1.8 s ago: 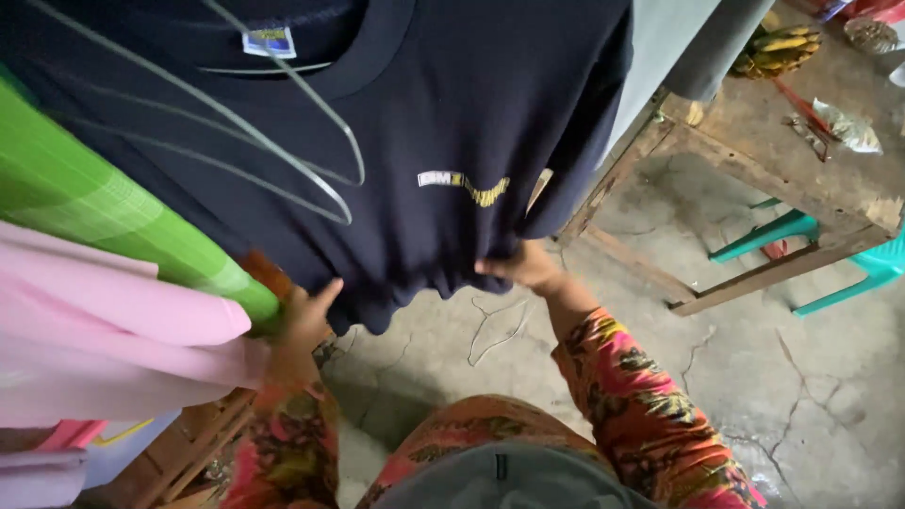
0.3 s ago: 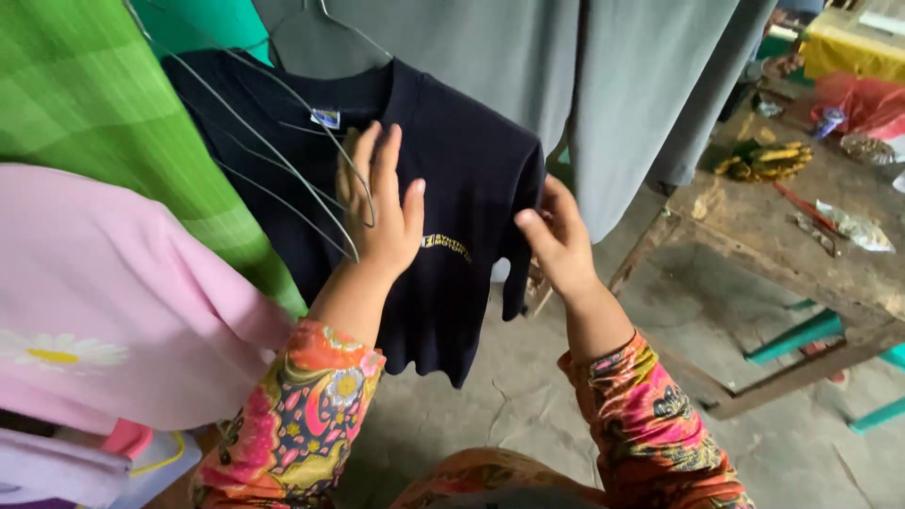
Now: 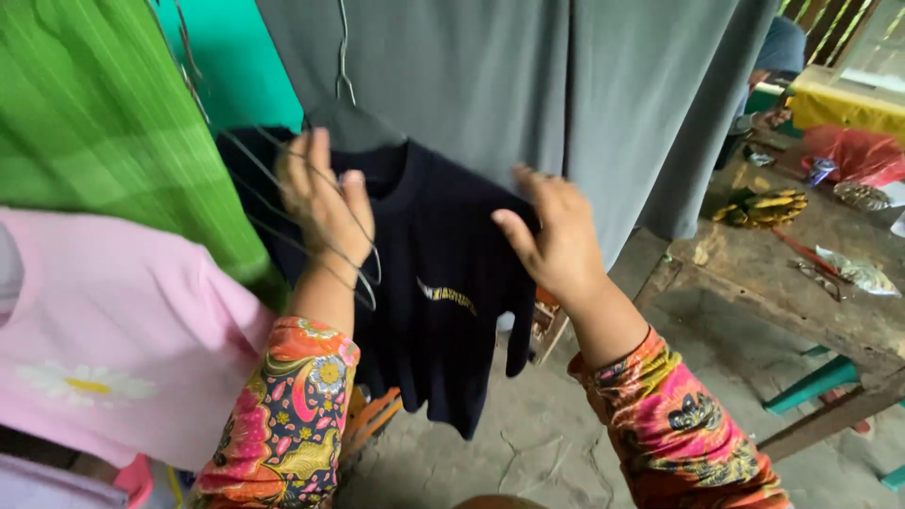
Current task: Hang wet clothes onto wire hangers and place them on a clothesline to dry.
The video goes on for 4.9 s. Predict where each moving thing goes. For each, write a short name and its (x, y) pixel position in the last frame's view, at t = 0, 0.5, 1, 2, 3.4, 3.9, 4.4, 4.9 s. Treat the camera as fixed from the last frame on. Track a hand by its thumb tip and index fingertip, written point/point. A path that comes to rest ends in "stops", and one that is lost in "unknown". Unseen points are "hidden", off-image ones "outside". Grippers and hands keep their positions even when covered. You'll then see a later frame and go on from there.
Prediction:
navy T-shirt: (417, 269) (430, 284) (439, 288) (388, 263) hidden hidden hidden hidden
left hand: (356, 171)/(321, 130) (299, 129)/(297, 125) (318, 130)/(314, 129) (444, 365)/(434, 320) outside outside outside unknown
right hand: (497, 213)/(522, 179) (523, 182)/(539, 198) (550, 184)/(568, 182) (471, 371)/(470, 324) outside outside outside unknown

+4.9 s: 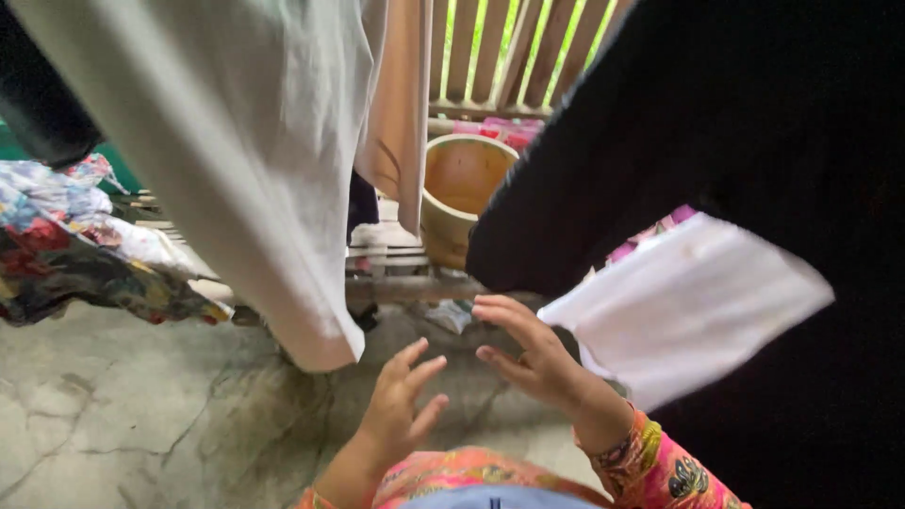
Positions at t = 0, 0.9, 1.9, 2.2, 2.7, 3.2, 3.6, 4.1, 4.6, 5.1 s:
off-white undergarment: hidden (464, 232) (464, 232) (463, 238) (462, 232) (471, 188) (453, 190) (415, 276) (353, 465) (373, 462)
bunched bluish-white cloth: hidden (462, 225) (462, 225) (462, 225) (454, 225) (479, 166) (444, 174) (380, 348) outside outside
left hand: (442, 398)/(441, 362) (434, 236)/(436, 209) (461, 255)/(457, 238) (462, 262)/(458, 246) (469, 261)/(466, 246) (490, 217)/(469, 203) (462, 243)/(451, 233) (401, 392)/(389, 385) outside outside
right hand: (480, 351)/(474, 314) (644, 158)/(679, 128) (464, 216)/(459, 209) (476, 264)/(455, 251) (474, 240)/(465, 239) (503, 194)/(502, 181) (479, 213)/(472, 211) (437, 269)/(436, 260) (379, 415)/(373, 412) (379, 419)/(368, 421)

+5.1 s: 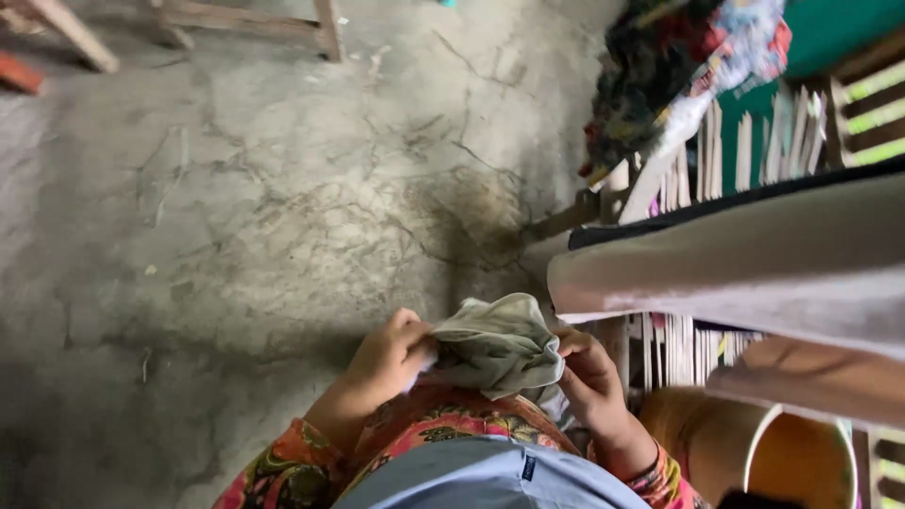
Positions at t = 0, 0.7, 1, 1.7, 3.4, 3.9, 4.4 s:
off-white undergarment: (495, 346) (393, 344) (294, 442) outside hidden outside outside
bunched bluish-white cloth: (417, 370) (305, 471) outside hidden hidden hidden outside
left hand: (430, 345)/(437, 333) (247, 454)/(240, 441) outside outside unknown
right hand: (557, 367)/(556, 356) (494, 273)/(498, 268) (375, 363)/(368, 357) outside outside outside outside

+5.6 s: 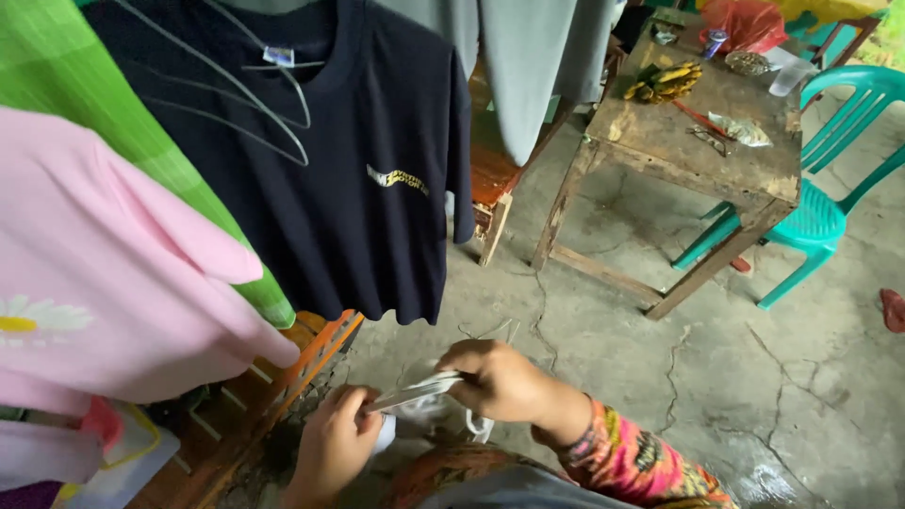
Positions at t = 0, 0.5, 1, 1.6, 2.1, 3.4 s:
off-white undergarment: (424, 396) (415, 421) (402, 385) (439, 362) (454, 363) (364, 384)
bunched bluish-white cloth: (396, 421) (373, 453) (307, 428) (319, 433) (338, 417) (322, 458)
left hand: (366, 417)/(374, 400) (368, 406)/(375, 400) (255, 380)/(261, 371) (276, 380)/(291, 384) (294, 381)/(285, 363) (288, 420)/(282, 374)
right hand: (444, 384)/(434, 387) (486, 490)/(451, 458) (495, 347)/(486, 342) (551, 267)/(549, 275) (555, 299)/(550, 284) (407, 316)/(390, 311)

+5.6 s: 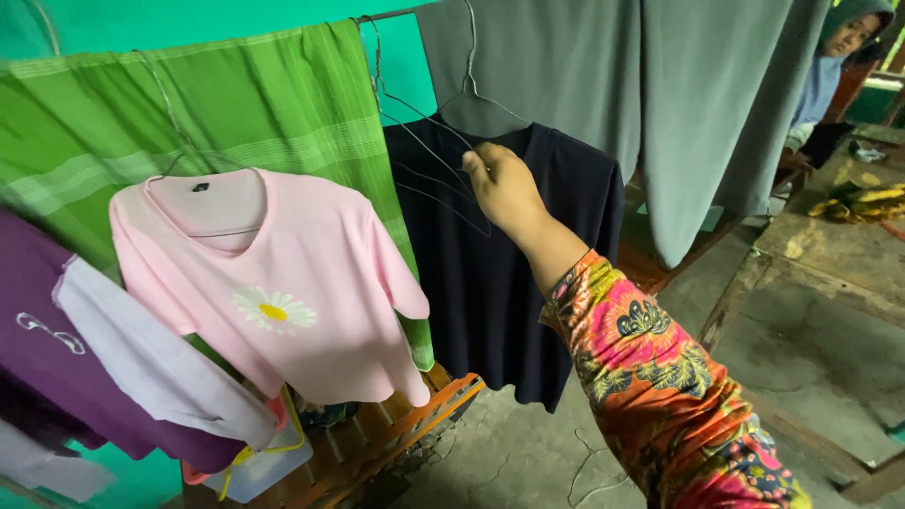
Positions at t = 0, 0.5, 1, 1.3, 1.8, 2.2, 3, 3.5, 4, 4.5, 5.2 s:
off-white undergarment: hidden hidden (395, 469) (468, 448) (464, 433) (437, 432) (502, 471) (465, 446) (456, 435) (515, 424) (573, 450)
bunched bluish-white cloth: hidden hidden outside (436, 478) (418, 455) (413, 471) (458, 486) (488, 494) (471, 472) (436, 445) (439, 470)
wire hanger: (417, 134) (482, 152) (595, 325) (615, 388) (600, 426) (539, 425) (501, 422) (517, 428) (462, 417) (437, 378) (446, 404)
right hand: (464, 152)/(466, 159) (553, 201)/(536, 210) (728, 390)/(702, 395) (795, 461)/(764, 459) (772, 465)/(748, 464) (692, 437)/(672, 442) (614, 409)/(574, 428) (481, 479)/(473, 456) (501, 477)/(496, 457) (603, 416)/(607, 407) (624, 350)/(604, 338)

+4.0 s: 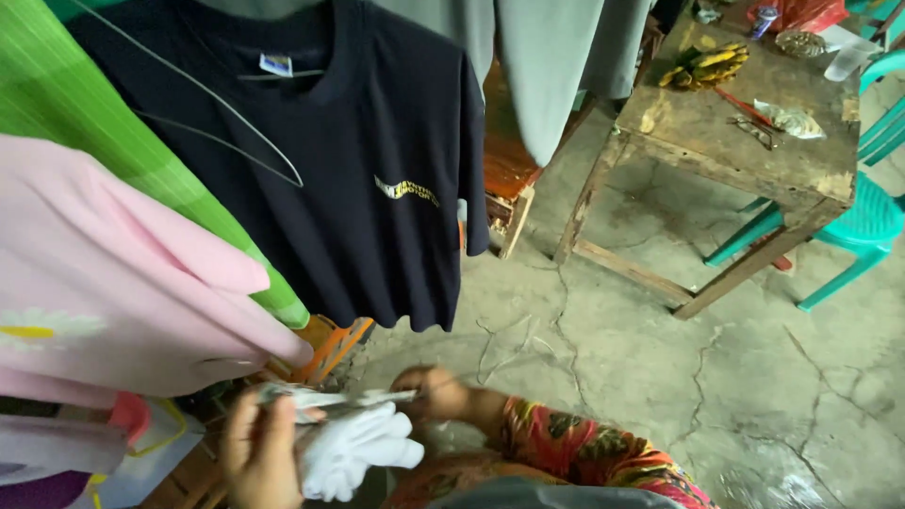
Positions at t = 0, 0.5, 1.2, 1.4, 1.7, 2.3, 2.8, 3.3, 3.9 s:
off-white undergarment: (339, 399) (397, 376) (455, 395) (448, 395) (390, 410) (404, 385) (443, 370) (458, 376) (413, 393)
bunched bluish-white cloth: (353, 447) (302, 440) (319, 453) (347, 458) (351, 462) (380, 447) (400, 455) (381, 378) (351, 412)
wire hanger: (332, 393) (289, 364) (312, 381) (340, 389) (322, 422) (404, 378) (455, 335) (441, 323) (400, 347)
left hand: (288, 403)/(292, 397) (204, 410)/(217, 415) (242, 427)/(243, 425) (281, 427)/(283, 422) (288, 433)/(291, 425) (355, 393)/(351, 379) (384, 371)/(382, 322) (376, 342)/(346, 318) (336, 376)/(324, 348)
right hand: (401, 413)/(393, 395) (488, 333)/(491, 323) (493, 282)/(472, 273) (457, 308)/(433, 303) (364, 406)/(352, 388) (447, 352)/(451, 359) (504, 315)/(497, 312) (509, 304)/(500, 301) (469, 314)/(483, 328)

